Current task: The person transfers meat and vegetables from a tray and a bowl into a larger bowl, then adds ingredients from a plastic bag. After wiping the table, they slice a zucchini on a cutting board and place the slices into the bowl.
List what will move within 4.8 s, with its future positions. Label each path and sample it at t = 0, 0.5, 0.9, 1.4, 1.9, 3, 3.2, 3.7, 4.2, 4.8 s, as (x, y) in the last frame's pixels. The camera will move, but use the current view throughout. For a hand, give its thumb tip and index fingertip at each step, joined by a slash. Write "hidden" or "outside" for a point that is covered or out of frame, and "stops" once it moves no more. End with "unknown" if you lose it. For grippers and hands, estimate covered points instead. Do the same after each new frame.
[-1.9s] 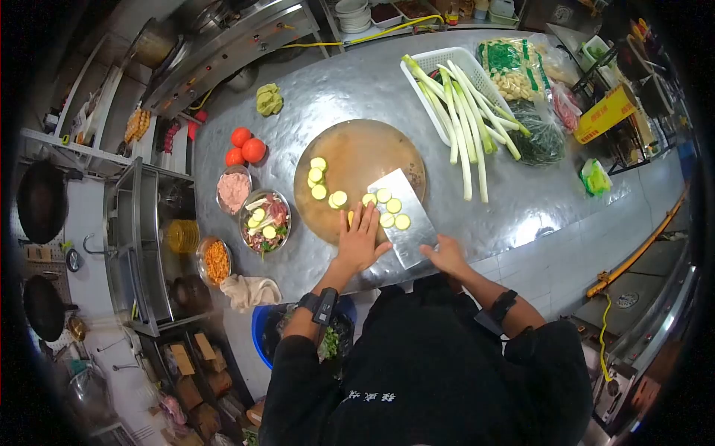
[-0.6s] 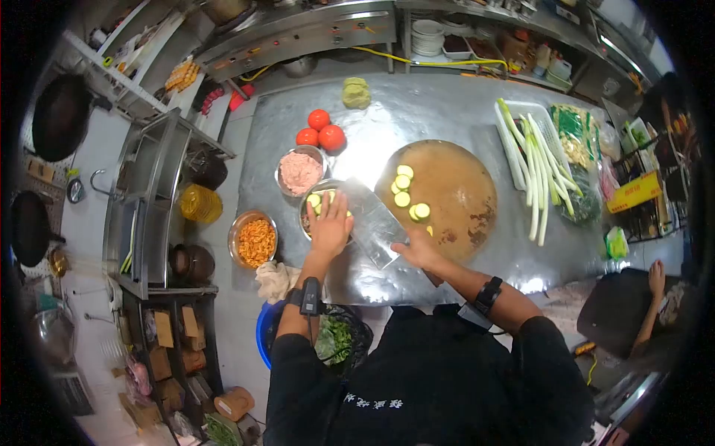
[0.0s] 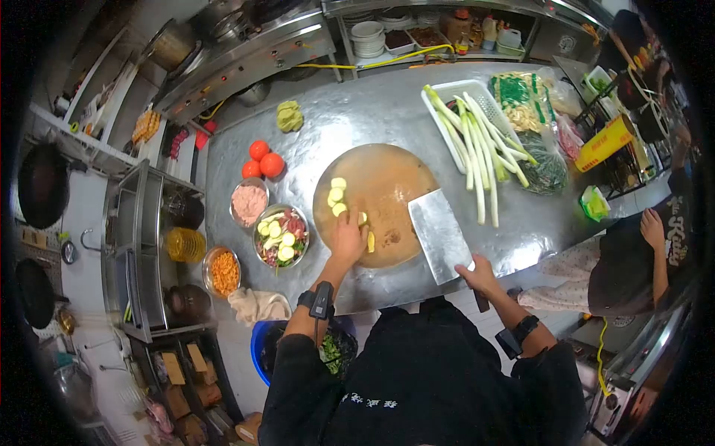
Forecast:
steel cleaver: (444, 239) (442, 240) (432, 240) (429, 240) (422, 234) (405, 235) (431, 237) (430, 240) (427, 243) (415, 240)
pair of zucchini rounds: (360, 219) (391, 228) (391, 225) (391, 226) (391, 226) (386, 223) (394, 226) (394, 227) (394, 227) (400, 228)
left hand: (364, 228)/(357, 211) (399, 243)/(397, 224) (396, 248)/(392, 223) unknown
right hand: (456, 267)/(462, 262) (456, 267)/(462, 262) (449, 265)/(453, 262) (446, 265)/(449, 263) (438, 259)/(444, 254) (421, 259)/(428, 256) (445, 261)/(448, 262) (445, 263)/(449, 264) (440, 268)/(445, 265) (428, 266)/(436, 262)

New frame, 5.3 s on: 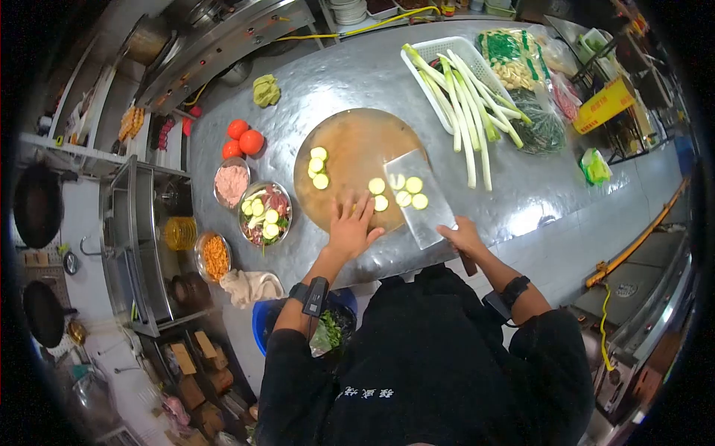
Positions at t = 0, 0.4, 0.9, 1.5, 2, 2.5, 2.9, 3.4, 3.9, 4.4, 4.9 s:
steel cleaver: (422, 203) (406, 214) (304, 220) (285, 219) (328, 208) (413, 213) (409, 210) (386, 222) (387, 221) (390, 220) (379, 217)
pair of zucchini rounds: (379, 194) (390, 203) (287, 208) (281, 213) (248, 206) (264, 218) stops
left hand: (382, 230)/(371, 199) (384, 228)/(372, 196) (276, 223)/(263, 205) (277, 215)/(259, 197) (270, 213)/(256, 196) (350, 218)/(347, 210) (349, 216)/(351, 211) (351, 220)/(351, 213) stops
right hand: (438, 228)/(445, 230) (426, 239)/(433, 231) (324, 232)/(332, 224) (298, 233)/(308, 219) (358, 226)/(363, 208) (433, 240)/(438, 238) (438, 239)/(441, 228) (429, 244)/(431, 233) (430, 246)/(432, 235) (431, 246)/(432, 233) (425, 238)/(421, 226)

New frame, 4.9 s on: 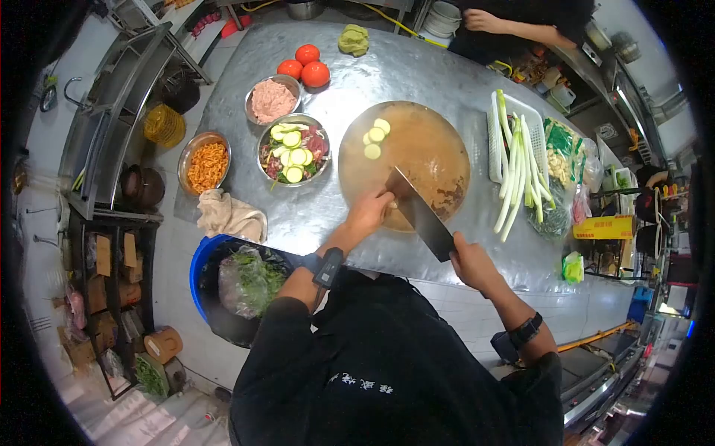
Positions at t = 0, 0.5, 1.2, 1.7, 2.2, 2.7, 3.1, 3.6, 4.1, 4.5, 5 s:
steel cleaver: (423, 216) (421, 217) (424, 217) (419, 217) (419, 215) (423, 216) (419, 214) (446, 224) (443, 226) (414, 218) (332, 175)
yellow ginger piece: (392, 205) (391, 205) (391, 204) hidden hidden hidden hidden (406, 201) (405, 201) (394, 195) (301, 137)
left hand: (386, 207)/(391, 202) (384, 206)/(389, 200) (381, 204)/(389, 197) (382, 203)/(389, 197) (381, 201)/(386, 196) (383, 203)/(386, 199) (384, 202)/(386, 199) (392, 202)/(396, 193) (400, 209)/(399, 191) (386, 201)/(384, 187) (310, 148)/(311, 136)
right hand: (455, 255)/(459, 243) (452, 255)/(455, 244) (453, 250)/(455, 238) (448, 250)/(450, 236) (449, 251)/(450, 238) (455, 251)/(453, 235) (450, 250)/(452, 238) (463, 252)/(460, 251) (456, 257)/(454, 257) (426, 252)/(425, 249) (350, 207)/(350, 204)

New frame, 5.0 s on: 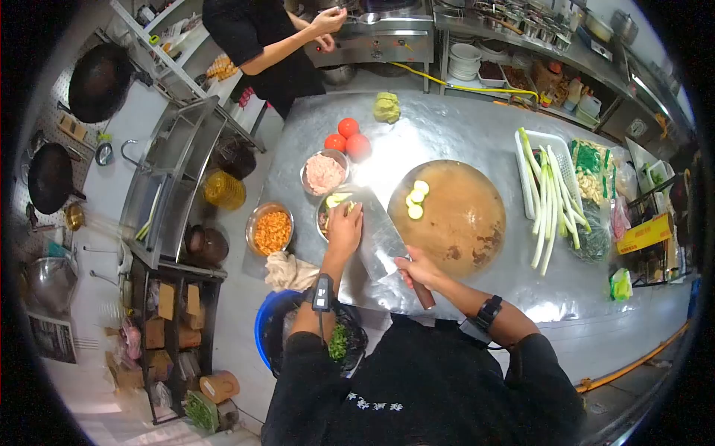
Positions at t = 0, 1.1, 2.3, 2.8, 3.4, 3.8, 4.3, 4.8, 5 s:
steel cleaver: (380, 236) (479, 271) (470, 269) (465, 268) (456, 262) (443, 260) (468, 271) (465, 272) (463, 268)
pair of zucchini rounds: (416, 197) hidden (437, 250) (437, 251) (437, 251) (430, 246) (437, 250) stops
left hand: (359, 215)/(359, 204) (430, 223)/(429, 207) (440, 278)/(441, 248) (441, 288)/(441, 250) (441, 288)/(440, 250) (435, 279)/(432, 243) (439, 283)/(440, 249) stops
right hand: (397, 261)/(397, 259) (484, 303)/(485, 303) (477, 299)/(479, 296) (473, 297)/(476, 292) (465, 295)/(472, 285) (453, 289)/(459, 282) (475, 300)/(477, 301) (472, 301)/(474, 300) (468, 299)/(473, 297)

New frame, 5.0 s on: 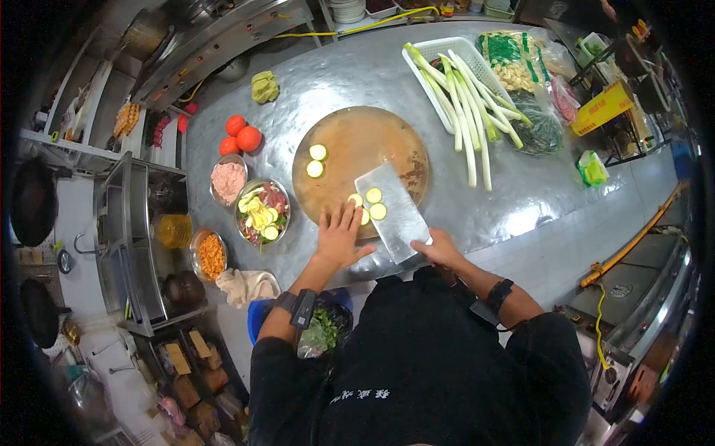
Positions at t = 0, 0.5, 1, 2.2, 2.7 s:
steel cleaver: (395, 215) (390, 215) (384, 220) (413, 215) (405, 217)
left hand: (373, 247)/(358, 208) (376, 247)/(358, 208) (372, 246)/(357, 209) (373, 234)/(367, 202) (371, 232)/(361, 197)
right hand: (414, 246)/(420, 241) (408, 247)/(419, 240) (401, 249)/(410, 240) (428, 244)/(434, 242) (421, 247)/(426, 242)

